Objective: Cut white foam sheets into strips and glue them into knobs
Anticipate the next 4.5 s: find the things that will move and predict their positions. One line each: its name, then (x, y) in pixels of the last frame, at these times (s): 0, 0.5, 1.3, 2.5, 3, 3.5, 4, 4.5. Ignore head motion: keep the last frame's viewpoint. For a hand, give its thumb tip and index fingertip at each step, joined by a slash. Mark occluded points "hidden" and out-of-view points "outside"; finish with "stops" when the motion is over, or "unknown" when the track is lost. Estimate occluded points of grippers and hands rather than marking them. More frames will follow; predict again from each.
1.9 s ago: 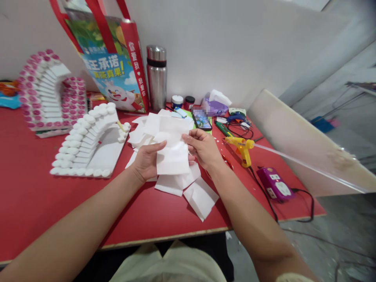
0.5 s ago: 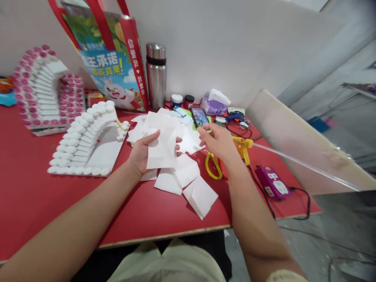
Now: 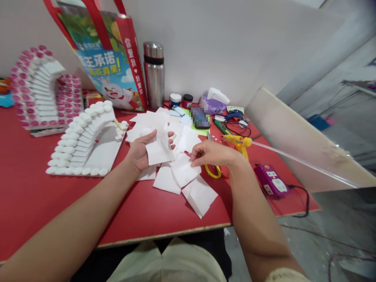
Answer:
stack of white sheets: (159, 146) (165, 145) (170, 129) (169, 153) (167, 148) (164, 145) (165, 139) (164, 136)
white sheet: (184, 169) (170, 172) (170, 158) (169, 156) (167, 147) (163, 145) hidden hidden
folded white sheet: (200, 196) (200, 196) (200, 196) (200, 196) (200, 196) (201, 199) (176, 172) (184, 144)
long white sheet: (166, 180) (166, 180) (166, 180) (166, 180) (166, 180) (166, 180) (155, 175) (160, 179)
left hand: (158, 131)/(168, 127) (166, 136)/(176, 134) (174, 146)/(183, 143) (173, 144)/(183, 143) (169, 143)/(182, 142) (164, 139)/(179, 137) (168, 143)/(180, 143) (178, 152)/(180, 137)
right hand: (191, 166)/(194, 163) (184, 136)/(189, 139) (176, 145)/(180, 142) (180, 135)/(183, 133) (182, 140)/(187, 128) (192, 192)/(186, 201) (181, 146)/(182, 146) (189, 129)/(188, 129)

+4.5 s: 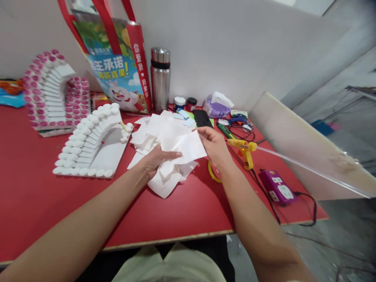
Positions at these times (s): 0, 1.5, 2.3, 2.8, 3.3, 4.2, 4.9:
stack of white sheets: (169, 139) (176, 157) (172, 146) hidden hidden (179, 155) (162, 136)
folded white sheet: (189, 147) (177, 154) (172, 146) hidden hidden hidden hidden
long white sheet: (164, 183) (164, 183) (159, 225) (182, 152) (167, 137) (181, 152) (162, 136)
left hand: (183, 155)/(184, 140) (171, 134)/(188, 142) (171, 137)/(184, 138) unknown
right hand: (195, 133)/(193, 133) (181, 141)/(182, 139) (163, 212)/(152, 206) (180, 142)/(183, 141) (157, 161)/(167, 135) (182, 140)/(186, 133) (199, 133)/(201, 126)

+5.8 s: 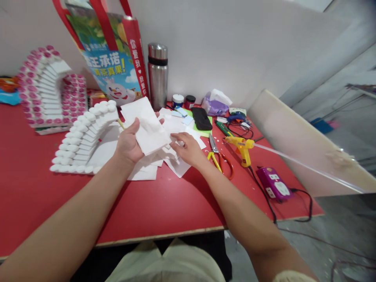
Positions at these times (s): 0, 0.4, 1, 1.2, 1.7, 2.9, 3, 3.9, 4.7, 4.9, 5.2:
stack of white sheets: (146, 126) (163, 143) (164, 150) (163, 151) (166, 142) (165, 145) (165, 144) (144, 124) (157, 135) (165, 151) (170, 147)
white sheet: (178, 143) (199, 130) (170, 141) (169, 140) (167, 138) (167, 139) (167, 137) (144, 124) hidden hidden hidden
white sheet: hidden hidden hidden hidden hidden hidden hidden (177, 146) (206, 141) (183, 162) (177, 154)
left hand: (138, 117)/(153, 111) (162, 133)/(173, 134) (165, 137)/(178, 139) (162, 134)/(179, 138) (167, 135)/(184, 139) (167, 139)/(178, 137) (166, 138)/(178, 134) (140, 118)/(152, 108) (157, 127)/(169, 126) (176, 142)/(186, 142) (177, 141)/(191, 145)
right hand: (169, 142)/(168, 136) (206, 126)/(212, 119) (175, 154)/(165, 159) (175, 154)/(165, 160) (167, 162)/(162, 164) (172, 152)/(160, 138) (169, 154)/(156, 147) (183, 144)/(179, 135) (206, 128)/(209, 125) (186, 138)/(189, 134) (182, 138)/(184, 137)

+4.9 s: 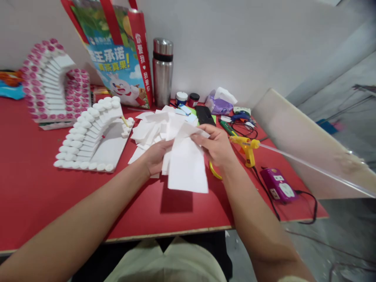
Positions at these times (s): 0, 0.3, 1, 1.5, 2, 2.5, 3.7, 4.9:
stack of white sheets: (169, 149) (174, 145) (167, 135) (153, 124) (154, 125) (168, 135) (173, 147) (176, 149)
white sheet: (188, 161) (181, 153) (167, 135) hidden hidden hidden hidden hidden
white sheet: hidden hidden hidden (176, 148) (176, 150) (198, 130) (176, 136) (178, 147)
left hand: (180, 140)/(191, 140) (182, 140)/(195, 144) (165, 125)/(179, 126) (146, 114)/(162, 109) (147, 115)/(163, 110) (166, 126)/(173, 124) (178, 138)/(184, 135) (175, 132)/(191, 135)
right hand: (192, 137)/(195, 133) (187, 136)/(189, 135) (193, 134)/(195, 134) (173, 156)/(176, 145) (179, 147)/(180, 149) (212, 123)/(209, 125) (170, 143)/(176, 137) (186, 135)/(194, 137)

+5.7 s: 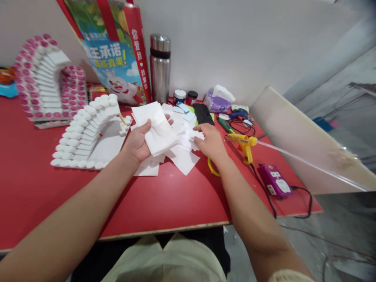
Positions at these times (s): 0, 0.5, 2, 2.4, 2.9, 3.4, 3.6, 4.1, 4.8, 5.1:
stack of white sheets: (155, 128) (155, 129) (169, 143) (173, 145) (174, 145) (148, 124) (145, 123) (160, 130) (167, 145) (165, 145)
white sheet: (184, 160) (183, 160) (178, 145) (179, 143) (175, 145) (148, 123) hidden hidden hidden hidden
white sheet: hidden hidden hidden hidden hidden (193, 139) (189, 136) (192, 116) (173, 129) (169, 131)
left hand: (153, 119)/(164, 115) (152, 119)/(163, 115) (174, 137)/(183, 133) (176, 137)/(187, 133) (162, 123)/(183, 129) (150, 117)/(157, 110) (143, 115)/(149, 105) (159, 122)/(170, 119) (159, 124)/(172, 127) (153, 120)/(164, 131)
right hand: (197, 137)/(193, 131) (180, 143)/(182, 135) (189, 146)/(187, 120) (182, 137)/(181, 126) (179, 141)/(176, 135) (197, 128)/(194, 121) (189, 137)/(182, 123) (201, 116)/(204, 121) (169, 135)/(176, 135) (165, 138)/(168, 136)

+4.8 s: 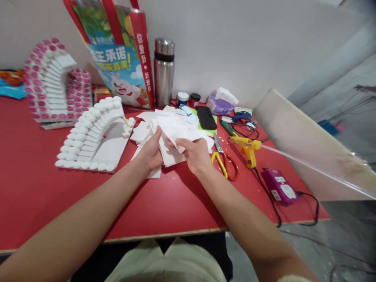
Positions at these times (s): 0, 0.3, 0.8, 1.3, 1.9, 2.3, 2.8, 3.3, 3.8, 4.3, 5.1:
stack of white sheets: (169, 147) (168, 148) (166, 136) (185, 184) (179, 181) (153, 137) (162, 138) (163, 140) (161, 139) (166, 144) (169, 157)
white sheet: (176, 132) (171, 133) (166, 134) (185, 184) hidden hidden hidden hidden hidden hidden hidden
loose bunch of white sheets: (143, 131) (143, 131) (143, 131) (148, 133) (178, 137) (201, 140) (202, 142) (196, 148) (192, 143) (200, 146) (174, 154)
left hand: (162, 127)/(175, 129) (156, 122)/(166, 133) (165, 130)/(175, 127) (187, 181)/(186, 184) (179, 174)/(189, 180) (155, 131)/(168, 122) (164, 130)/(174, 129) (169, 145)/(172, 128) (167, 143)/(170, 127) (167, 150)/(174, 137) (167, 129)/(182, 139)
right hand: (172, 137)/(178, 137) (168, 141)/(171, 138) (174, 136)/(179, 141) (142, 131)/(150, 108) unknown

